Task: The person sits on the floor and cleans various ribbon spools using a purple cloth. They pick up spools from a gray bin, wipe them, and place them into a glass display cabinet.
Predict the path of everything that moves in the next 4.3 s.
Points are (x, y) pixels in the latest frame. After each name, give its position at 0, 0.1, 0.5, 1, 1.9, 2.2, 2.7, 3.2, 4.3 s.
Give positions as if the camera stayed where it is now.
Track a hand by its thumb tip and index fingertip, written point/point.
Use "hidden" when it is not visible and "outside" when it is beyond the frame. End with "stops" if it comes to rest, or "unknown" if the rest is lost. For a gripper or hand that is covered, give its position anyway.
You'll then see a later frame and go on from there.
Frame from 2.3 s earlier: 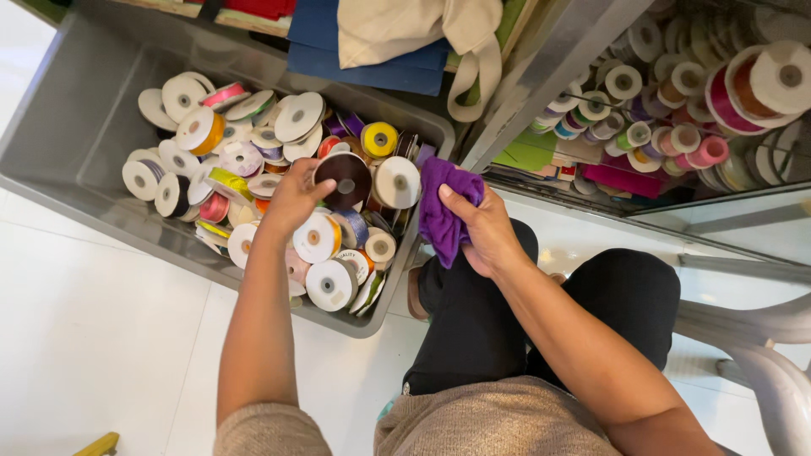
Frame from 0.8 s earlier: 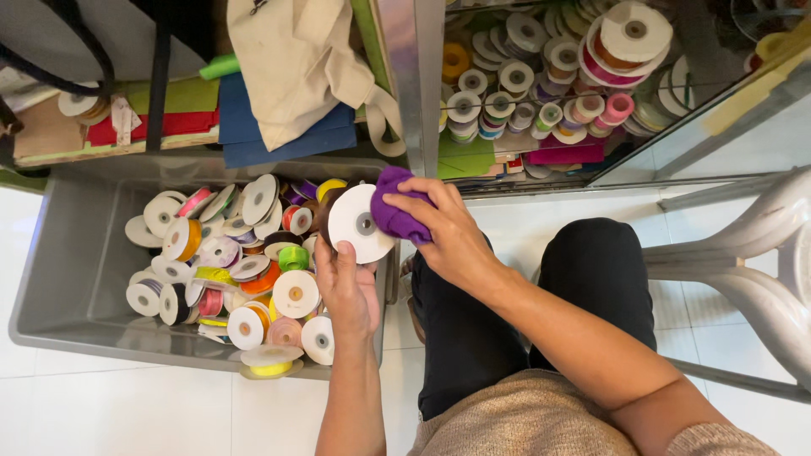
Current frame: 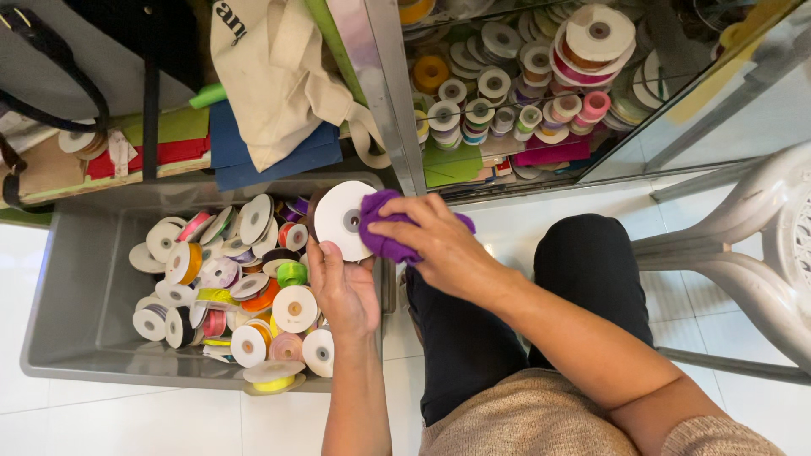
purple cloth: (390, 228) (401, 212) (451, 170) (515, 165) (609, 129) (618, 97) (615, 131) (676, 80) (644, 85)
wide brown ribbon spool: (348, 220) (355, 221) (406, 191) (451, 167) (505, 141) (526, 141) (533, 113) (575, 80) (586, 26)
left hand: (322, 245)/(315, 216) (324, 243)/(317, 213) (380, 207)/(379, 175) (437, 177)/(432, 143) (510, 142)/(509, 116) (552, 135)/(540, 109) (535, 107)/(537, 87) (612, 44)/(590, 47) outside/(580, 5)
right hand: (410, 253)/(377, 231) (420, 238)/(388, 213) (461, 201)/(438, 166) (521, 197)/(502, 160) (604, 163)/(598, 122) (618, 144)/(614, 81) (613, 164)/(608, 120) (651, 106)/(680, 58) (640, 65)/(644, 54)

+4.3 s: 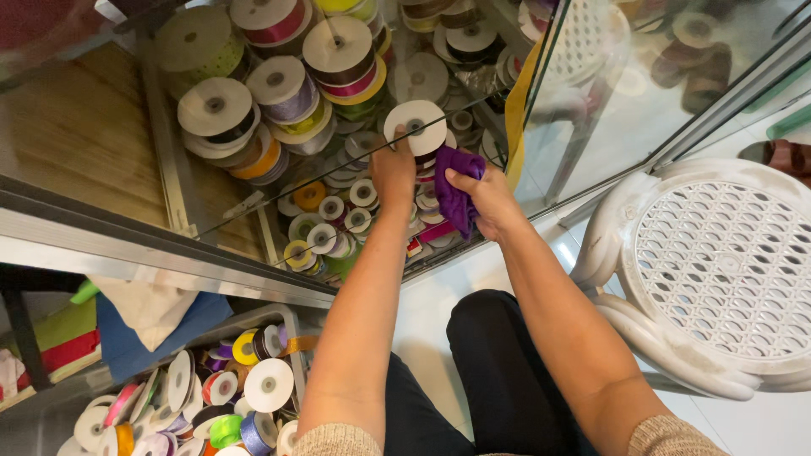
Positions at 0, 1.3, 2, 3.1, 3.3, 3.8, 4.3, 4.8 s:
purple cloth: (457, 185) (290, 348) (251, 423) (254, 431) (232, 432) (228, 447) (216, 421) (238, 410)
blue ribbon spool: (258, 432) (258, 432) hidden (246, 431) (259, 427) (218, 427) (239, 414) (244, 399)
left hand: (398, 121)/(387, 131) (249, 361)/(246, 345) (253, 400)/(238, 404) (224, 454)/(210, 451) (230, 455)/(222, 447) outside outside/(181, 437) (197, 452)/(187, 418)
right hand: (442, 175)/(451, 158) (270, 352)/(271, 319) (229, 427)/(230, 399) (231, 442)/(232, 409) (237, 450)/(218, 422) outside/(212, 454) (247, 439)/(194, 428) (274, 430)/(221, 420)

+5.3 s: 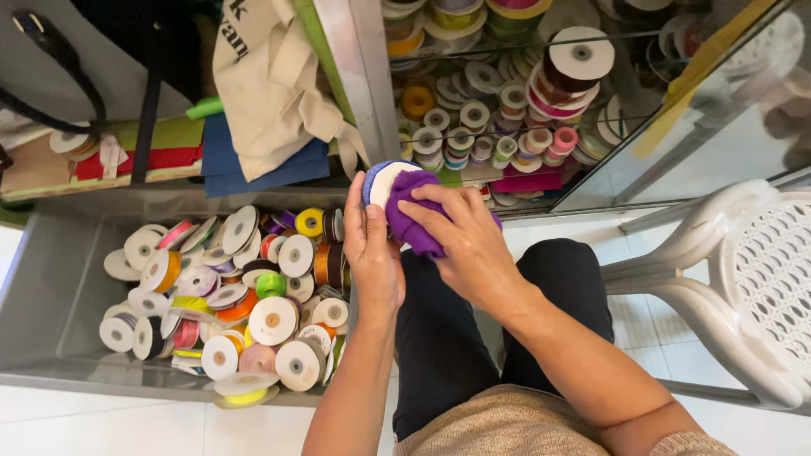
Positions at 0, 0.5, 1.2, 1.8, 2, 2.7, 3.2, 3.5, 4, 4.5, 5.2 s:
purple cloth: (416, 213) (482, 166) (545, 155) (531, 180) (564, 157) (563, 168) (582, 138) (580, 151) (595, 127) (595, 138) (615, 122)
blue ribbon spool: (393, 190) (460, 180) (517, 162) (516, 155) (538, 157) (536, 146) (559, 136) (566, 126) (568, 133) (568, 122) (580, 104)
left hand: (368, 206)/(354, 177) (429, 189)/(422, 158) (472, 170)/(465, 140) (473, 162)/(464, 134) (493, 161)/(484, 134) (499, 147)/(487, 124) (536, 141)/(529, 115) (536, 129)/(527, 104) (554, 136)/(546, 112) (547, 127)/(536, 107) (562, 106)/(545, 92)
right hand: (426, 239)/(403, 207) (484, 192)/(471, 156) (543, 182)/(539, 145) (535, 205)/(526, 171) (562, 183)/(557, 148) (562, 195)/(555, 160) (576, 169)/(574, 127) (575, 179)/(573, 143) (595, 157)/(590, 114) (590, 165)/(590, 129) (602, 155)/(613, 107)

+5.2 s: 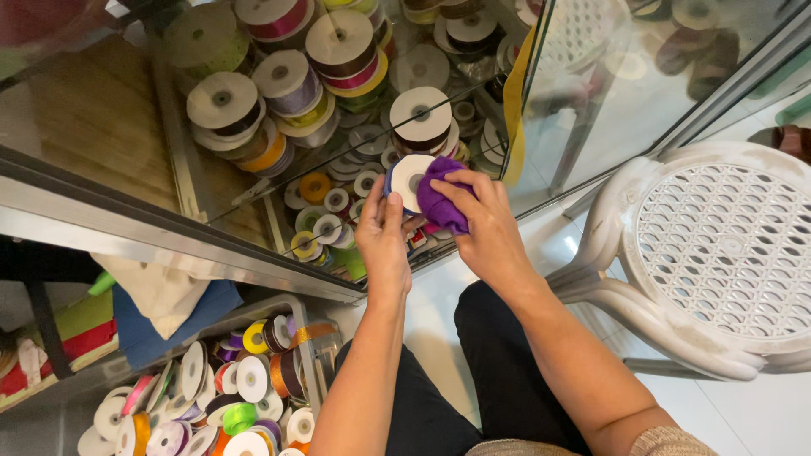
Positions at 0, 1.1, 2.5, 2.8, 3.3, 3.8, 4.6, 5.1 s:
purple cloth: (445, 194) (461, 175) (447, 169) (444, 164) (411, 194) (393, 192) (262, 397) (268, 392)
blue ribbon spool: (412, 182) (414, 109) (421, 101) stops
left hand: (394, 194)/(381, 178) (390, 104)/(382, 109) (415, 139)/(396, 127) (405, 199)/(386, 183) (332, 308)/(315, 286) (274, 356)/(260, 341) (261, 401)/(252, 402) (282, 376)/(255, 391)
right hand: (450, 223)/(433, 185) (452, 157)/(462, 150) (447, 149)/(451, 150) (447, 142)/(452, 141) (417, 169)/(416, 171) (390, 165)/(393, 171) (246, 382)/(254, 373) (256, 379)/(260, 371)

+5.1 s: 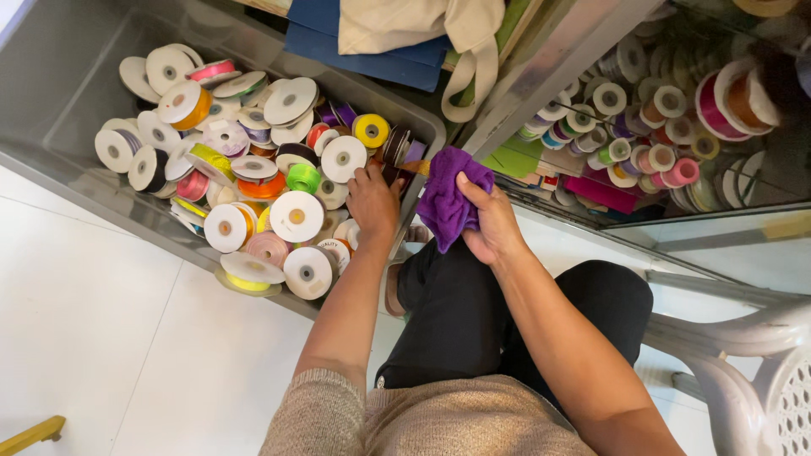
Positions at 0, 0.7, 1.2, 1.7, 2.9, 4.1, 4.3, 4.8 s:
purple cloth: (451, 195) (460, 199) (459, 206) (464, 171) (517, 201) (579, 181) (607, 159) (583, 186)
narrow dark brown ribbon spool: (384, 176) (383, 179) (364, 189) (423, 190) (457, 165) (476, 163) (500, 176) (514, 160)
left hand: (402, 184)/(374, 174) (389, 191)/(371, 178) (359, 191)/(341, 176) (429, 194)/(413, 172) (446, 183)/(430, 146) (470, 183)/(455, 140) (494, 191)/(479, 150) (506, 180)/(496, 142)
right hand: (457, 174)/(458, 170) (463, 180)/(464, 172) (452, 186)/(457, 168) (456, 200)/(463, 157) (513, 241)/(513, 197) (567, 214)/(571, 175) (591, 193)/(609, 146) (568, 225)/(581, 182)

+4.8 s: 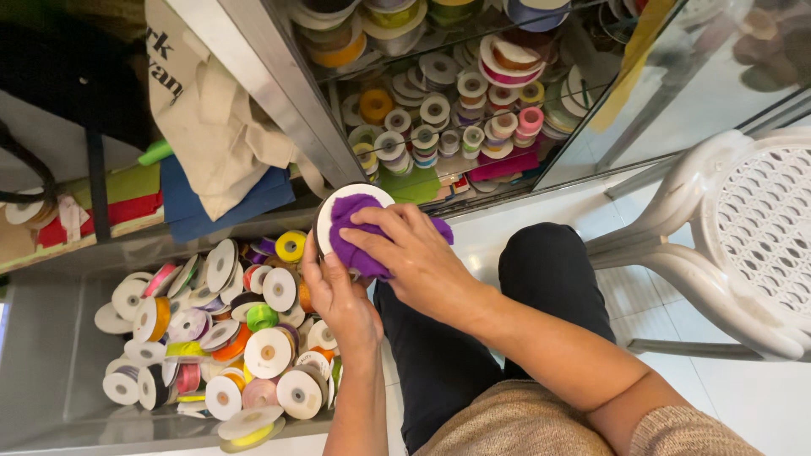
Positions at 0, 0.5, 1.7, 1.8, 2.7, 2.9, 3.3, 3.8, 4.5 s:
purple cloth: (361, 234) (418, 179) (534, 132) (540, 125) (569, 93) (553, 105) (547, 98) (548, 86) (520, 128)
narrow dark brown ribbon spool: (355, 224) (401, 208) (510, 117) (515, 111) (524, 70) (517, 91) (522, 82) (530, 60) (518, 67)
left hand: (323, 259)/(307, 234) (375, 226)/(360, 204) (494, 125)/(473, 122) (503, 118)/(476, 118) (523, 100)/(475, 96) (518, 112)/(474, 111) (519, 106)/(482, 105) (525, 92)/(491, 81) (449, 178)/(451, 158)
right hand: (381, 262)/(348, 237) (434, 206)/(405, 175) (538, 161)/(527, 123) (536, 150)/(535, 115) (549, 107)/(567, 67) (538, 122)/(551, 87) (536, 114)/(546, 83) (537, 101)/(550, 68) (508, 137)/(517, 101)

